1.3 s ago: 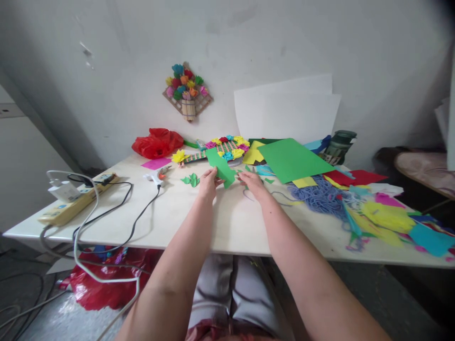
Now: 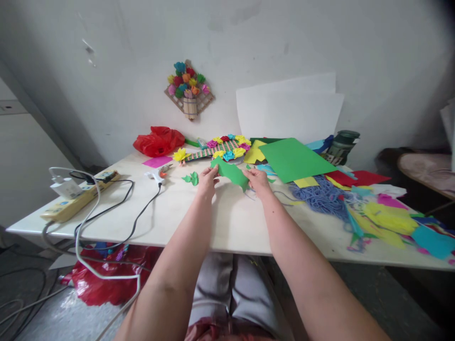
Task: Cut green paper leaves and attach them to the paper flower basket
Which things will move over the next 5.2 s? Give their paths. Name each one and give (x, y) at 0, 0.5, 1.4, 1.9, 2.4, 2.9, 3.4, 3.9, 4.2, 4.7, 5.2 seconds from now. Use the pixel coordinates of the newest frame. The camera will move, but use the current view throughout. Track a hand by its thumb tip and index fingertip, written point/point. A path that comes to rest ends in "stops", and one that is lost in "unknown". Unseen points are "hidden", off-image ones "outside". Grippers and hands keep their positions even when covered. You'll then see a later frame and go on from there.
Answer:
left hand: (219, 165)/(215, 172) (230, 167)/(229, 171) (234, 175)/(232, 182) (234, 176)/(234, 182) (230, 178)/(234, 177) (233, 177)/(237, 176) (238, 173)/(239, 179) (238, 172)/(235, 179) (238, 172)/(232, 178) (235, 170)/(231, 178) (232, 168)/(228, 178)
right hand: (240, 170)/(246, 177) (237, 176)/(236, 173) (239, 171)/(246, 176) stops

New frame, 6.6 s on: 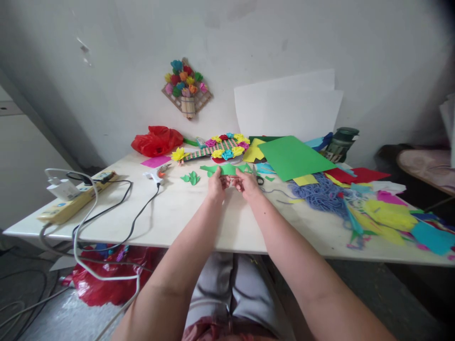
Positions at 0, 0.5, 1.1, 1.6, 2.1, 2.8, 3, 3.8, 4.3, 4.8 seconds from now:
irregular green paper piece: (225, 170) (225, 169) (220, 165) (222, 160) (223, 164) (223, 163) (224, 163) (220, 161) (217, 161) (213, 161)
black-handled scissors: (259, 178) (259, 178) (259, 178) (259, 178) (254, 175) (253, 178) (253, 179) (250, 171) (252, 167) (241, 177)
left hand: (218, 164)/(225, 175) (211, 163)/(224, 173) (231, 167)/(226, 177) (233, 169)/(230, 174) (230, 168)/(225, 173) (233, 169)/(226, 174) (231, 169)/(226, 172) (227, 168)/(222, 170) (225, 168)/(219, 170) (221, 167)/(216, 170)
right hand: (234, 167)/(233, 176) (232, 170)/(240, 177) (238, 165)/(241, 175) (235, 169)/(240, 177) (256, 168)/(252, 171) (255, 181)/(256, 179) (256, 181)/(256, 178) (248, 166)/(248, 170) (246, 165)/(248, 164) (236, 173)/(237, 177)

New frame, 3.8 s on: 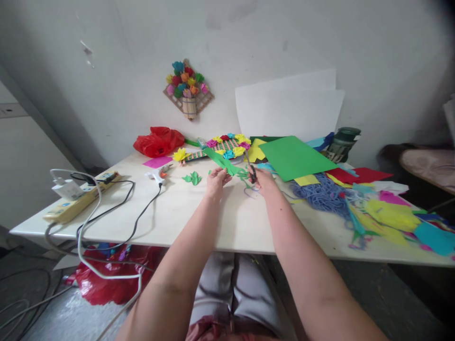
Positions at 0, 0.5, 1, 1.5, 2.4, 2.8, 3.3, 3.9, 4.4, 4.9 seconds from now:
irregular green paper piece: (221, 161) (218, 161) (214, 161) (209, 161) stops
black-handled scissors: (252, 171) (253, 167) (242, 177) (235, 180) stops
left hand: (228, 168)/(223, 170) (226, 168)/(220, 170) (222, 167)/(217, 170) (218, 167)/(215, 167) (219, 167)/(216, 169) (219, 167)/(216, 171) (218, 167)/(215, 171) stops
right hand: (249, 166)/(250, 170) (247, 166)/(249, 165) (237, 173)/(238, 177) (229, 178)/(232, 184) (226, 176)/(231, 183) (225, 176)/(232, 183) (224, 178)/(231, 184) stops

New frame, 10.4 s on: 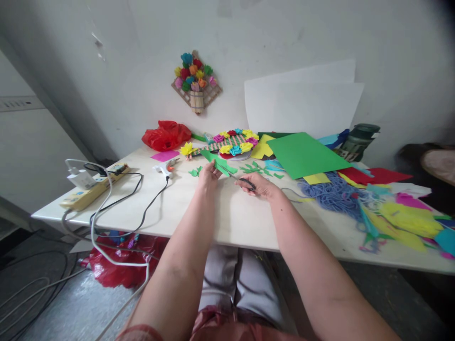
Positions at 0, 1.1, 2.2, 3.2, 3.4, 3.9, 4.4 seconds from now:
irregular green paper piece: (218, 162) (221, 164) (228, 155) (232, 154) stops
left hand: (215, 159)/(212, 164) (217, 161)/(214, 165) (231, 165)/(226, 159) (237, 166)/(228, 156) stops
right hand: (235, 183)/(239, 187) (236, 183)/(240, 184) (233, 177)/(237, 166) (238, 174)/(239, 166) stops

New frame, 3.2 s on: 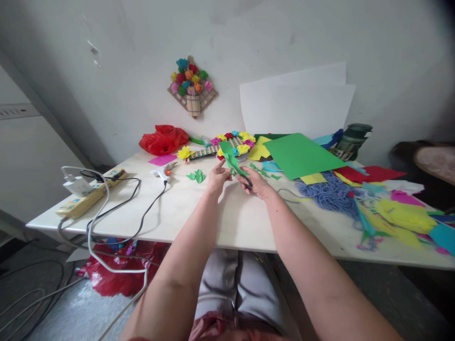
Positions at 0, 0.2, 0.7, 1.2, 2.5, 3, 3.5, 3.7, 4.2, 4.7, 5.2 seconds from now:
irregular green paper piece: (230, 156) (230, 156) (230, 156) (231, 156) (233, 157) (234, 159) (240, 170) stops
small green paper leaf: hidden hidden hidden hidden hidden hidden (229, 178) (232, 177) (236, 175) (241, 175) (242, 176)
left hand: (235, 168)/(225, 159) (234, 168)/(225, 159) (233, 169)/(226, 160) (233, 170)/(227, 160) (234, 173)/(230, 162) (234, 173)/(231, 167) (234, 171)/(230, 172) (235, 173)/(233, 171) (237, 176)/(237, 173) (241, 176)/(241, 175) (245, 177)/(242, 180)

